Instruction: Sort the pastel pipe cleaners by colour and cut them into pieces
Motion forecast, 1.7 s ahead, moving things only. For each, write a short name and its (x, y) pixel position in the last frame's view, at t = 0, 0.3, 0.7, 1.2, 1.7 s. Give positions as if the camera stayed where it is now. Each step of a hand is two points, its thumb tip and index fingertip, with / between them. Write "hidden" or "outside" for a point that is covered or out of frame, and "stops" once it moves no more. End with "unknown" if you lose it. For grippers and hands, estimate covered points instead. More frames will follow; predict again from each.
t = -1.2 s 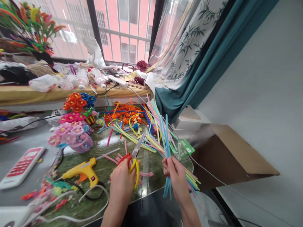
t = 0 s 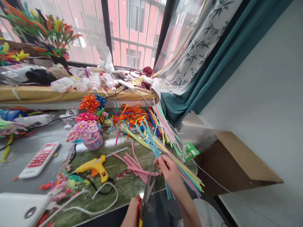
red and yellow handled scissors: (137, 183) (135, 192) (134, 184) (134, 178) (135, 182)
bunch of light blue pipe cleaners: (158, 156) (156, 156) (145, 157) (142, 155) (139, 155)
right hand: (158, 157)/(155, 166) (158, 159)/(154, 170) (148, 160)/(149, 174) (145, 158)/(145, 171) (143, 161)/(144, 173)

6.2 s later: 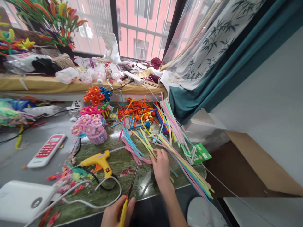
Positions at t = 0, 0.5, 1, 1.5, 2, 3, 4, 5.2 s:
red and yellow handled scissors: hidden hidden (133, 181) (147, 153) (133, 147) (140, 147) (149, 159) (150, 160)
bunch of pale yellow pipe cleaners: (151, 150) (153, 152) (157, 151) (150, 157) (145, 159) (154, 162) (160, 160) (151, 160)
right hand: (153, 156)/(152, 153) (156, 156)/(152, 157) (157, 152)/(154, 156) (153, 167)/(150, 173) (153, 173)/(148, 184) (164, 182)/(158, 190) (169, 183)/(163, 189) (154, 165)/(148, 173)

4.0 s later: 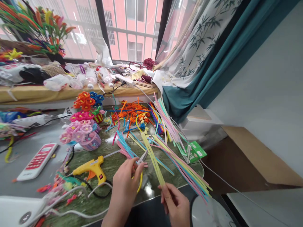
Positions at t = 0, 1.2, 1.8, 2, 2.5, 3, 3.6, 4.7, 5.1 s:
bunch of pale yellow pipe cleaners: (154, 162) (143, 164) (143, 164) (142, 164) (142, 166) (144, 168) (142, 164) (151, 157) (166, 165)
left hand: (142, 164)/(141, 162) (144, 159)/(140, 172) (140, 158)/(141, 173) (139, 157)/(139, 173) (145, 160)/(143, 166) (130, 149)/(129, 153) (145, 158)/(143, 166) (138, 165)/(138, 168) (140, 180)/(142, 175)
right hand: (163, 186)/(158, 192) (145, 168)/(140, 177) (147, 169)/(143, 179) (146, 171)/(145, 182) (146, 170)/(141, 178) (150, 172)/(148, 185) (146, 171)/(144, 183) (156, 169)/(152, 178) (167, 168)/(162, 173)

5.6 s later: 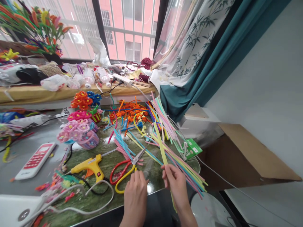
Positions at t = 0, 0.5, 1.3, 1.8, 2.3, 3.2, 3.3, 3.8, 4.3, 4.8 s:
bunch of pale yellow pipe cleaners: (165, 162) (164, 155) (146, 156) (143, 156) (144, 157) (141, 157) stops
clear plastic ruler: (147, 173) (148, 168) (125, 155) (123, 152) (127, 148) (125, 151) (127, 152) stops
left hand: (142, 180)/(142, 179) (135, 182)/(141, 184) (119, 170)/(135, 179) (127, 167)/(128, 169) (125, 164)/(130, 166) (131, 163)/(134, 165) (133, 163)/(136, 165) (133, 161)/(135, 165) (133, 161)/(134, 166) (133, 160)/(133, 168)
right hand: (165, 165)/(161, 170) (165, 158)/(160, 162) (149, 169)/(145, 174) (144, 170)/(140, 175) (146, 170)/(142, 174) (142, 174)/(136, 181) (140, 174)/(135, 182) (141, 176)/(134, 183) stops

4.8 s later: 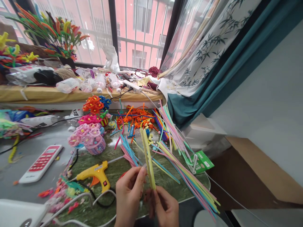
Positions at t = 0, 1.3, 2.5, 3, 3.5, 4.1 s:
bunch of pale yellow pipe cleaners: (151, 169) (151, 172) (147, 173) (150, 175) stops
left hand: (148, 171)/(147, 180) (146, 168)/(146, 174) (148, 171)/(151, 170) (149, 174)/(151, 177) (150, 173)/(151, 179) (147, 173)/(148, 183)
right hand: (153, 191)/(144, 198) (152, 188)/(146, 196) (151, 188)/(146, 199) (151, 181)/(147, 193) (151, 184)/(145, 191) (151, 185)/(146, 193)

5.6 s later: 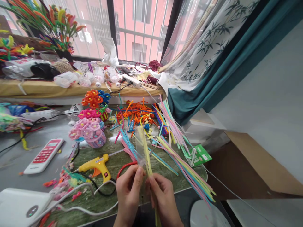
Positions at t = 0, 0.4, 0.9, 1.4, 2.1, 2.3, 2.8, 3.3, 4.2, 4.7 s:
left hand: (144, 170)/(146, 179) (144, 167)/(146, 178) (144, 166)/(145, 177) (144, 167)/(146, 174) (144, 166)/(146, 175) (145, 166)/(147, 173) (144, 166)/(146, 173) (144, 164)/(144, 175) (143, 163)/(146, 170) (143, 162)/(145, 169)

